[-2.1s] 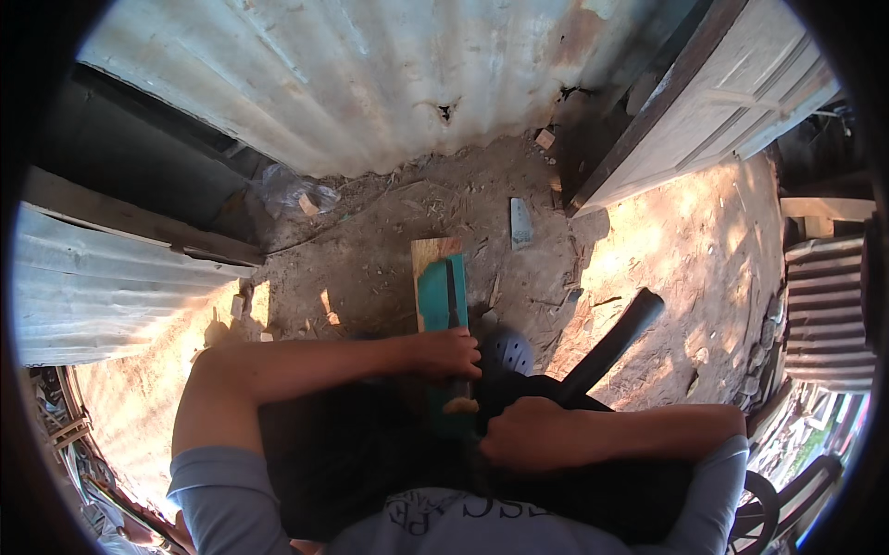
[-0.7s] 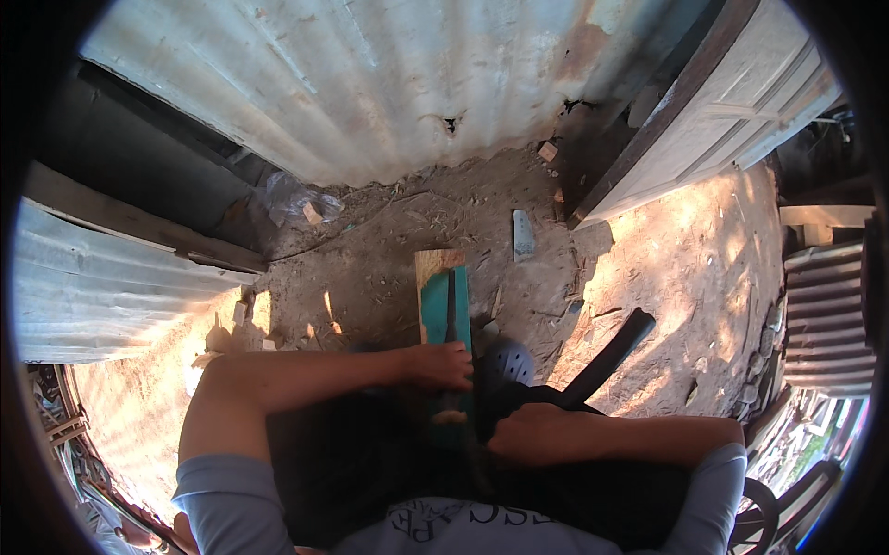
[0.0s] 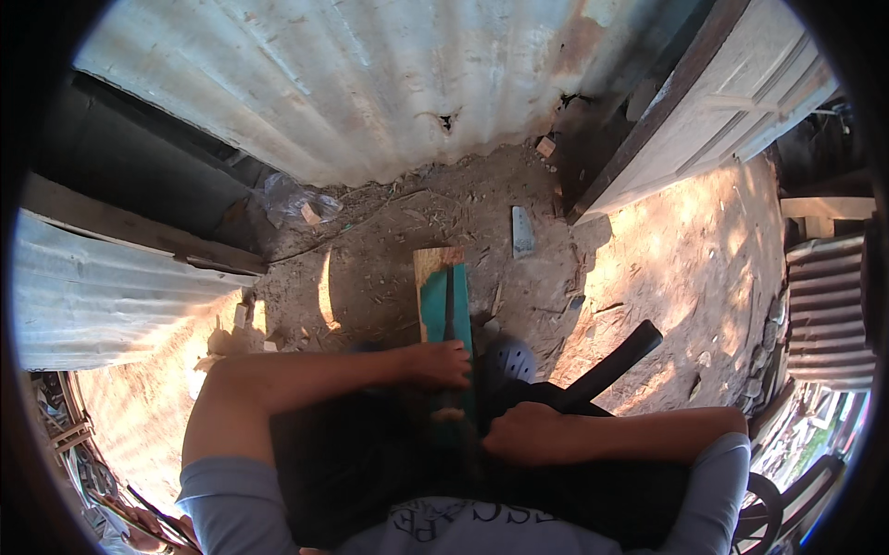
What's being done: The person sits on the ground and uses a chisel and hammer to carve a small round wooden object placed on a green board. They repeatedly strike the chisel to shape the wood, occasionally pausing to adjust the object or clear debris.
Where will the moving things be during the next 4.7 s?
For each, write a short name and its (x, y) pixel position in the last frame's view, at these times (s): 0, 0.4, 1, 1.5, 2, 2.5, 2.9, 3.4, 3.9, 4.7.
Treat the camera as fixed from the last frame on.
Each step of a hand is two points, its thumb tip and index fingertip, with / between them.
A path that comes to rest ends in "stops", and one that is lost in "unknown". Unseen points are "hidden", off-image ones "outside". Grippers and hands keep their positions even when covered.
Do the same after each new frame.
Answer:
black-handled hammer: (565, 400) (563, 392) (566, 395) (571, 398) (578, 397) (573, 398) (580, 410) (572, 406) (560, 408) (566, 402)
left hand: (447, 384)/(452, 383) (448, 367)/(454, 366) (455, 383)/(467, 382) (458, 382)/(467, 379) (459, 381)/(474, 373) (456, 383)/(472, 376) (459, 378)/(474, 377) (448, 384)/(458, 385) (447, 384)/(454, 382) (458, 383)/(467, 381)
right hand: (505, 457)/(508, 448) (511, 446)/(512, 439) (510, 448)/(516, 445) (511, 456)/(514, 453) (514, 452)/(518, 453) (518, 465)/(521, 464) (512, 466)/(519, 460) (504, 467)/(509, 462) (497, 472)/(497, 466) (505, 463)/(510, 459)

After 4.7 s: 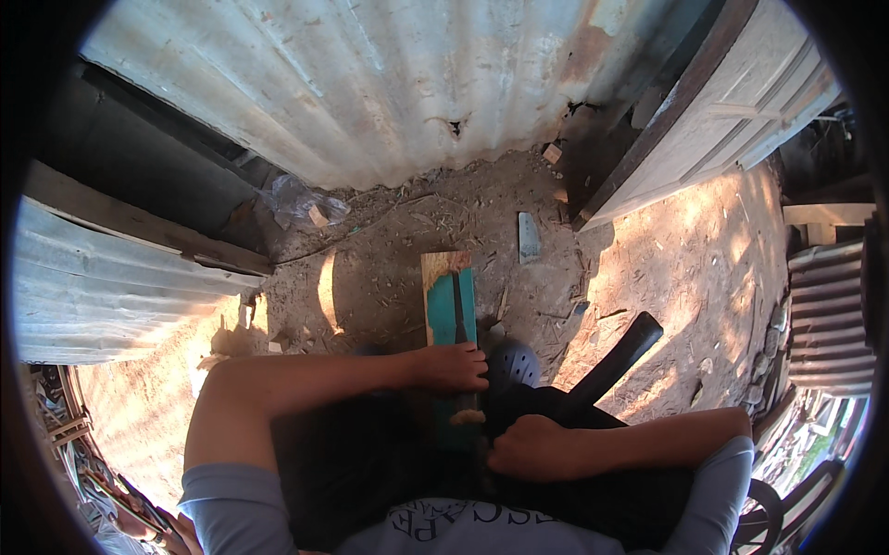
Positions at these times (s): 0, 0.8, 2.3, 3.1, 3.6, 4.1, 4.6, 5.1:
wooden-handled chisel: (463, 347) (464, 349) (452, 337) (471, 334) (449, 300) (462, 331) (465, 328) (428, 290)
black-handled hammer: (571, 405) (572, 401) (579, 384) stops
left hand: (463, 386)/(472, 384) (462, 388)/(475, 386) (451, 376)/(458, 374) (466, 374)/(478, 371) (452, 341)/(459, 338) (461, 370)/(470, 367) (465, 368)/(474, 365) (434, 329)/(438, 328)
right hand: (510, 465)/(515, 461) (515, 459)/(521, 458) (530, 412)/(526, 393) (539, 411)/(535, 396) stops

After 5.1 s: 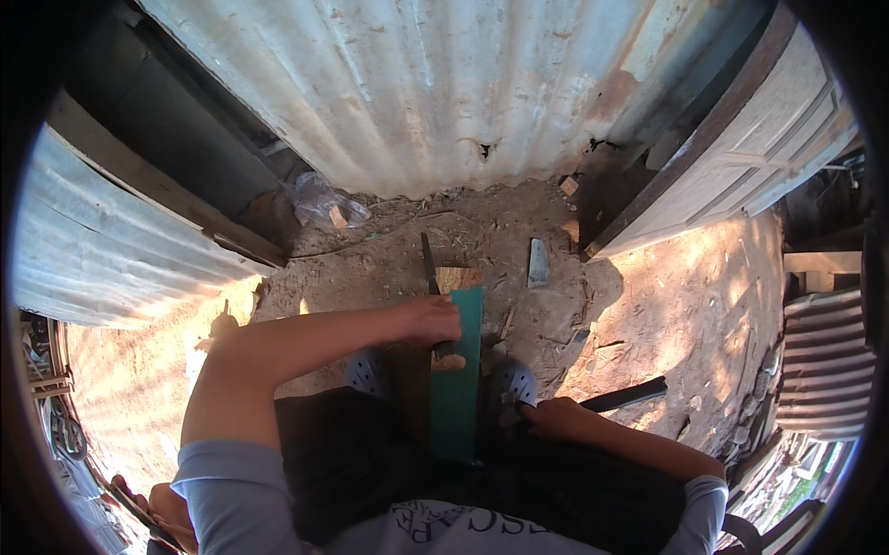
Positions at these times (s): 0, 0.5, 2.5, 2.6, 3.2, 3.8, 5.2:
wooden-handled chisel: (438, 302) (472, 374) (458, 353) (458, 355) (456, 358) (450, 361) (467, 359)
black-handled hammer: (579, 408) (581, 407) (553, 440) (555, 441) (568, 430) (560, 418) (567, 419)
left hand: (439, 341)/(443, 340) (461, 413)/(471, 411) (458, 382)/(467, 375) (458, 383)/(468, 376) (458, 391)/(468, 388) (448, 394)/(464, 393) (463, 394)/(475, 391)
right hand: (533, 432)/(526, 410) (535, 432)/(527, 411) (480, 507)/(488, 484) (483, 509)/(491, 487) (494, 491)/(505, 475) (498, 478)/(510, 470) (504, 483)/(512, 468)

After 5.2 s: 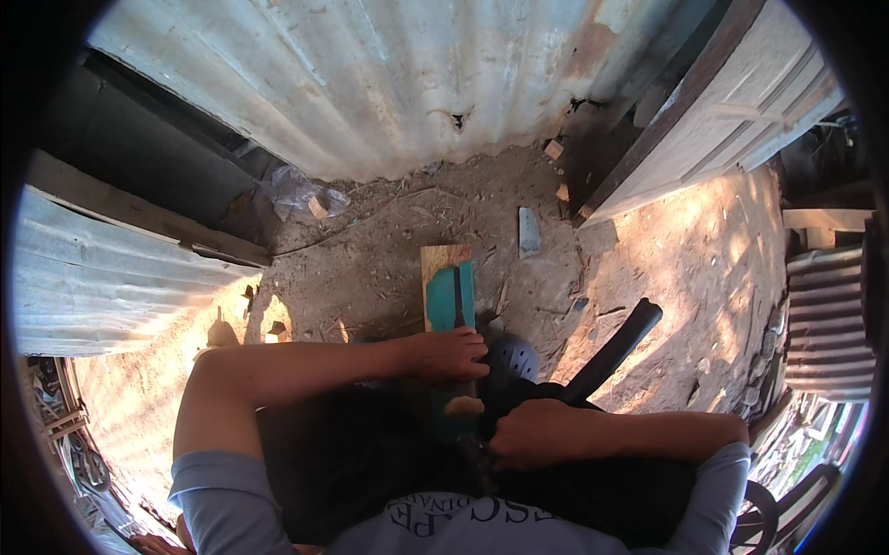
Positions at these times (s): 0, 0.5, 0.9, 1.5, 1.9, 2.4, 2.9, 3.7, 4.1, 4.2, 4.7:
wooden-handled chisel: (461, 340) (470, 337) (469, 337) (464, 339) (460, 341) (459, 340) (458, 328) (474, 336) (477, 335) (480, 335) (473, 338)
black-handled hammer: (569, 397) (580, 398) (583, 396) (585, 402) (573, 395) (568, 398) (568, 395) (582, 395) (590, 391) (595, 394) (597, 398)
left hand: (461, 376)/(472, 372) (467, 376)/(479, 368) (470, 375)/(478, 367) (467, 378)/(476, 373) (460, 377)/(470, 376) (457, 378)/(467, 376) (454, 366)/(464, 364) (472, 372)/(481, 366) (474, 373)/(488, 362) (476, 374)/(489, 363) (466, 380)/(484, 371)
right hand: (508, 467)/(516, 451) (508, 471)/(521, 458) (509, 467)/(529, 453) (517, 467)/(526, 455) (517, 460)/(521, 454) (511, 460)/(517, 450) (508, 459)/(520, 450) (508, 467)/(527, 452) (507, 455)/(525, 442) (511, 460)/(528, 447) (521, 467)/(539, 454)

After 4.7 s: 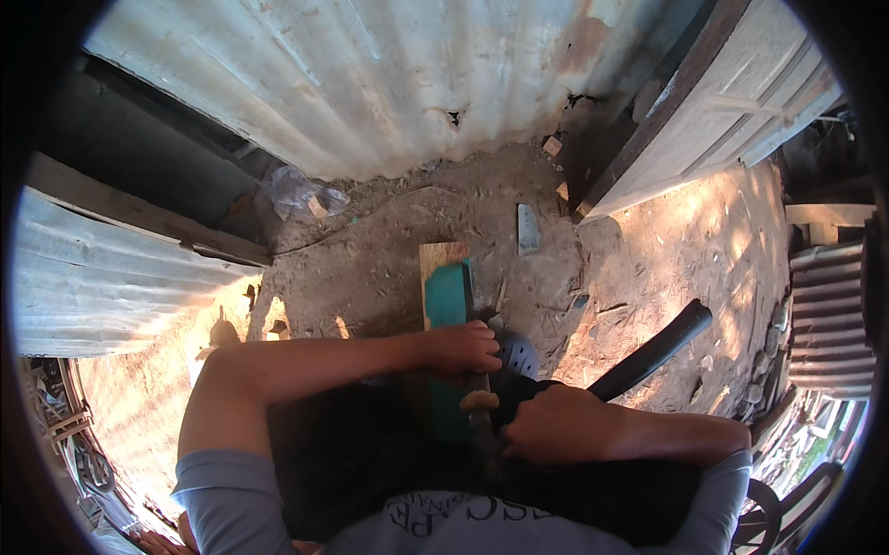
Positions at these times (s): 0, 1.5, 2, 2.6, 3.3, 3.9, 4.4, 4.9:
wooden-handled chisel: (474, 336) (468, 340) (466, 341) (463, 341) (458, 338) (461, 337) (460, 336) (450, 335)
black-handled hammer: (596, 395) (572, 392) (572, 393) (573, 398) (565, 397) (560, 395) (563, 391) (574, 377)
left hand: (466, 377)/(484, 369) (462, 379)/(475, 377) (461, 379)/(471, 377) (458, 378)/(468, 375) (454, 376)/(459, 373) (455, 377)/(458, 374) (456, 376)/(456, 372) (444, 372)/(447, 370)
right hand: (519, 464)/(538, 452) (511, 466)/(516, 455) (506, 455)/(516, 450) (504, 456)/(512, 448) (506, 459)/(505, 455) (494, 448)/(500, 446) (491, 443)/(498, 440) (505, 387)/(511, 374)

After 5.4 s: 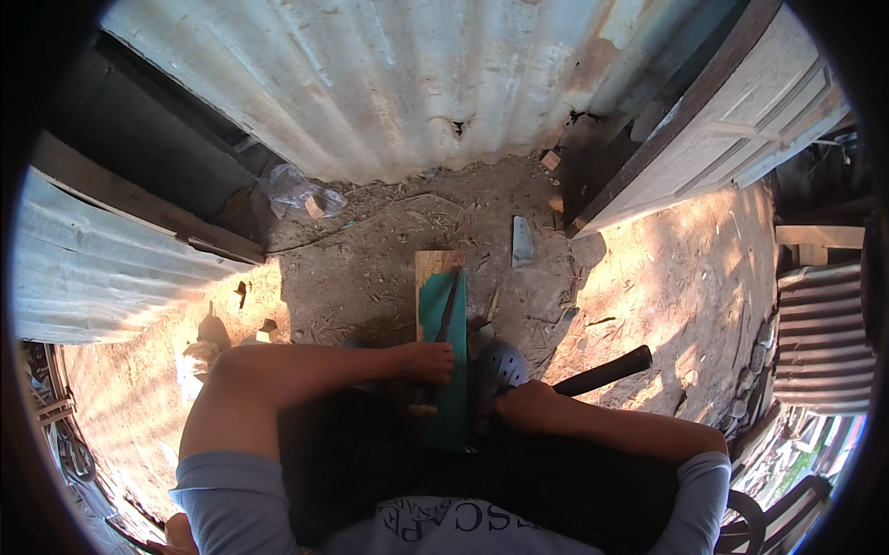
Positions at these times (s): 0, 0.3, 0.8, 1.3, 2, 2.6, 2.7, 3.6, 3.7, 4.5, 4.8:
wooden-handled chisel: (440, 341) (442, 341) (441, 340) (442, 340) (448, 329) (419, 257) (428, 277) (438, 280) (433, 284) (434, 228) (441, 237)
black-handled hammer: (560, 390) (566, 396) (566, 395) (567, 395) (571, 397) (571, 396) (570, 392) (574, 395) (575, 395) stops
left hand: (432, 377)/(433, 376) (432, 377)/(432, 376) (432, 376)/(431, 375) (433, 375)/(433, 374) (450, 357)/(459, 353) (431, 287)/(438, 280) (440, 309)/(448, 305) (439, 311)/(456, 308) (431, 312)/(452, 305) (464, 237)/(451, 233) (468, 249)/(457, 243)
right hand: (511, 422)/(511, 413) (513, 415)/(517, 406) (514, 413)/(518, 404) (514, 413)/(519, 404) (519, 418)/(525, 403) (523, 418)/(528, 402) (524, 415)/(528, 402) (522, 418)/(529, 398) (521, 418)/(529, 398) (527, 407)/(532, 393) (527, 408)/(532, 393)

